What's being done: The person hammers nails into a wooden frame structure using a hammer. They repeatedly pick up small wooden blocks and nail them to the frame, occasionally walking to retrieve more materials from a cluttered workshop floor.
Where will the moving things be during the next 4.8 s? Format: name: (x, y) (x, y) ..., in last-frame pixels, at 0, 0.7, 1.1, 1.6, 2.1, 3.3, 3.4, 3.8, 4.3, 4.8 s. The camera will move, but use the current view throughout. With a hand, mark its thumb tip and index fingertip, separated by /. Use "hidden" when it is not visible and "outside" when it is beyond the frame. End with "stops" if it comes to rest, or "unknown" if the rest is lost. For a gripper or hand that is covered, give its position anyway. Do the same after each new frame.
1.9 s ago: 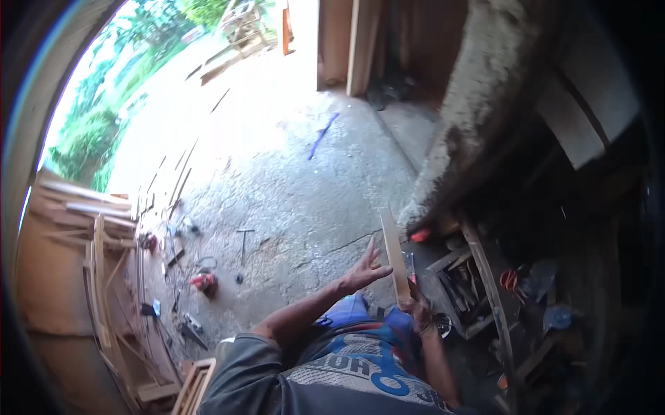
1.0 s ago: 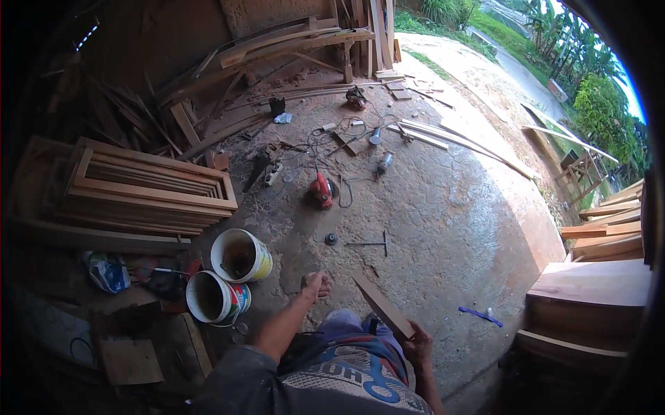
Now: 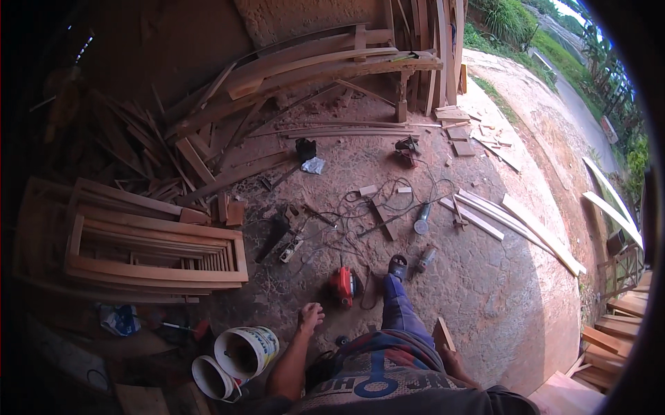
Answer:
short wooden board: (444, 337) (458, 133) (414, 61) (369, 46) stops
small metal nail: hidden hidden hidden hidden hidden hidden hidden (307, 119) (345, 68) hidden
left hand: (317, 304)/(318, 305) (336, 187)/(338, 191) (350, 99)/(351, 104) (332, 126)/(332, 130) (342, 164)/(346, 171) (329, 151)/(326, 154) (331, 151)/(327, 155) (320, 130)/(319, 136) (326, 78)/(329, 79) (344, 56)/(344, 59)
right hand: (444, 346)/(444, 346) (466, 152)/(467, 159) (428, 75)/(432, 76) (378, 51)/(378, 54) (377, 67)/(379, 73) (312, 159)/(315, 160) (311, 155)/(314, 157) (311, 116)/(312, 119) (350, 65)/(350, 69) (371, 53)/(378, 63)

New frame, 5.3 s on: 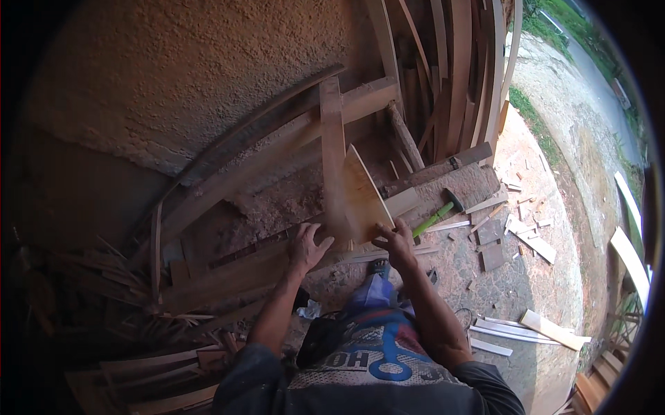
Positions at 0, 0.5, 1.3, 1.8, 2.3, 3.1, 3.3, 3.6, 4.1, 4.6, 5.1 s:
short wooden board: (364, 197) (490, 184) (426, 174) (430, 182) (428, 187) (425, 195) (421, 194) (417, 194) (408, 196) (398, 197) hidden
long wooden plank: (286, 259) (307, 257) (323, 252) (301, 249) (306, 250) (306, 261) (303, 259) (307, 256) (314, 259) (327, 262) (320, 254)
left hand: (332, 241)/(320, 224) (338, 251)/(332, 233) (336, 251)/(330, 231) (336, 247)/(329, 222) (343, 249)/(337, 225) (422, 211)/(415, 191) (422, 213)/(416, 191) (426, 212)/(421, 188) (423, 218)/(409, 195) (384, 242)/(365, 225) (384, 233)/(366, 221)
right hand: (381, 223)/(382, 221) (491, 227)/(499, 220) (460, 181)/(458, 167) (435, 190)/(429, 179) (429, 195)/(421, 184) (422, 201)/(419, 192) (420, 202)/(418, 194) (422, 200)/(416, 193) (431, 185)/(424, 188) (437, 185)/(430, 189) (431, 189)/(425, 191)

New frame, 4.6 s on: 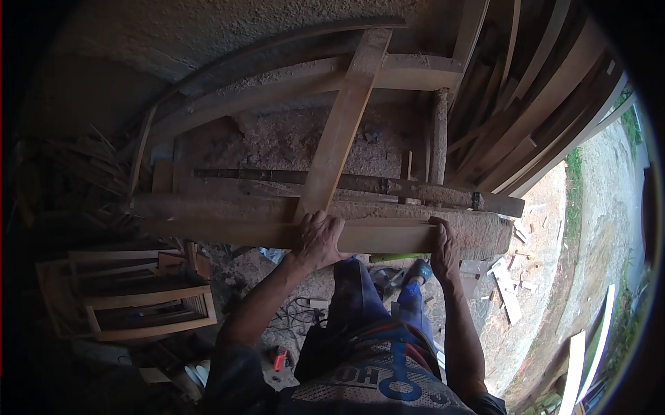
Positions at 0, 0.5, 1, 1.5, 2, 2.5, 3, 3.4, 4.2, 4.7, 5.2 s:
hammer with green handle: (400, 256) (400, 256) (400, 256) (400, 256) (400, 256) (433, 247) (479, 283) (469, 291) (450, 277) (453, 292) (447, 277)
left hand: (353, 252)/(341, 226) (355, 246)/(341, 225) (396, 200)/(401, 191) (404, 204)/(410, 193) (423, 209)/(422, 205) (425, 215)/(425, 212) (431, 223)/(431, 217) (427, 220)/(428, 215) stops
right hand: (442, 227)/(433, 221) (433, 226)/(426, 221) (429, 220)/(427, 211) (409, 223)/(409, 216) (454, 219)/(452, 211) (411, 241)/(419, 234) (458, 284)/(480, 269) (448, 297)/(462, 280) (436, 294)/(453, 272) (439, 297)/(457, 278) (441, 292)/(456, 269)

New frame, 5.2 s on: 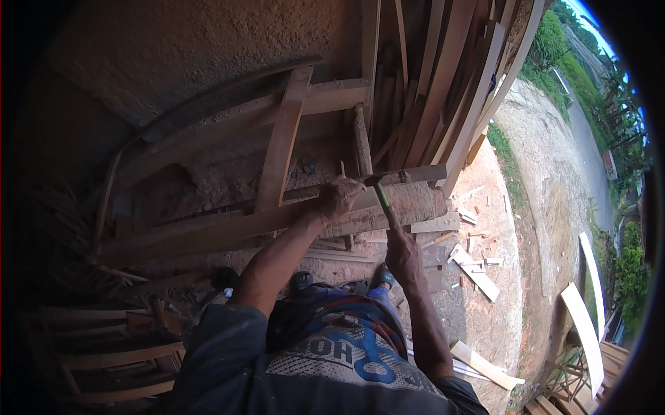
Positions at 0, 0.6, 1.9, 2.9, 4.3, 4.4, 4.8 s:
hammer with green handle: (381, 198) (399, 177) (392, 187) (380, 170) (395, 198) (399, 195) (394, 199)
left hand: (360, 191)/(363, 187) (367, 195)/(366, 187) (352, 218)/(348, 190) (350, 216)/(348, 188) (356, 215)/(352, 188) stops
right hand: (391, 237)/(394, 208) (379, 200)/(383, 189) (388, 220)/(388, 206) (370, 208)/(365, 187) (392, 228)/(391, 215) (391, 228)/(393, 213) (391, 245)/(399, 218)

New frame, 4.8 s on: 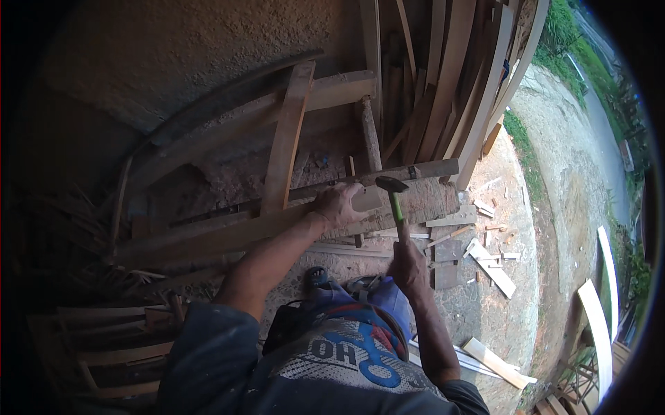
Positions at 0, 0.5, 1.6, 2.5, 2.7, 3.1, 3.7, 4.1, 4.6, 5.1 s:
hammer with green handle: (396, 204) (386, 195) (408, 176) (371, 175) (371, 175) (382, 179) (397, 202) (394, 198) (388, 184) (390, 201)
long wooden plank: (249, 233) (248, 230) (251, 229) (271, 224) (270, 224) (274, 220) (272, 222) (270, 222) (260, 230) (259, 229)
right hand: (396, 249)/(405, 221) (401, 242)/(400, 210) (397, 208)/(403, 190) (368, 206)/(367, 191) (368, 206)/(366, 193) (379, 204)/(385, 185) (393, 235)/(399, 213) (395, 230)/(397, 208) (386, 209)/(374, 199) (392, 229)/(395, 213)

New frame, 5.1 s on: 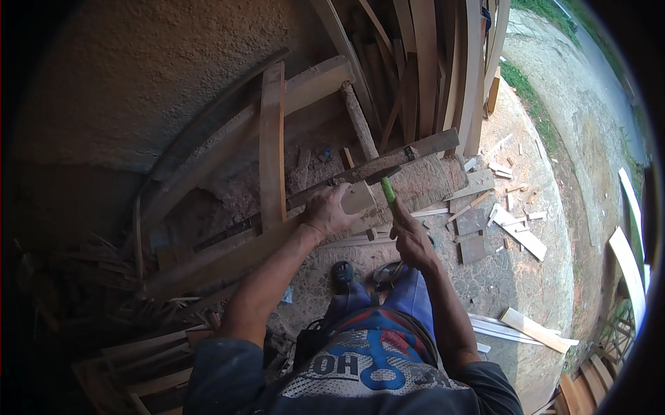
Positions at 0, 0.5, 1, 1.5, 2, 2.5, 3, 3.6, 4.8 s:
hammer with green handle: (389, 192) (387, 160) (382, 159) (385, 202) (413, 167) (395, 186) (379, 172) (390, 202) (586, 97)
left hand: (359, 214)/(348, 185) (360, 197)/(354, 183) (342, 191)/(340, 184) (345, 188)/(351, 172) (342, 188)/(349, 173) (344, 188)/(347, 174) (332, 183)/(319, 199) (341, 180)/(335, 193) (347, 189)/(353, 170)
right hand: (395, 222)/(396, 202) (369, 179)/(373, 187) (369, 182)/(373, 185) (401, 251)/(400, 222) (405, 251)/(415, 215) (405, 229)/(403, 200) (363, 200)/(364, 188) (395, 243)/(399, 214) (433, 216)/(458, 174)

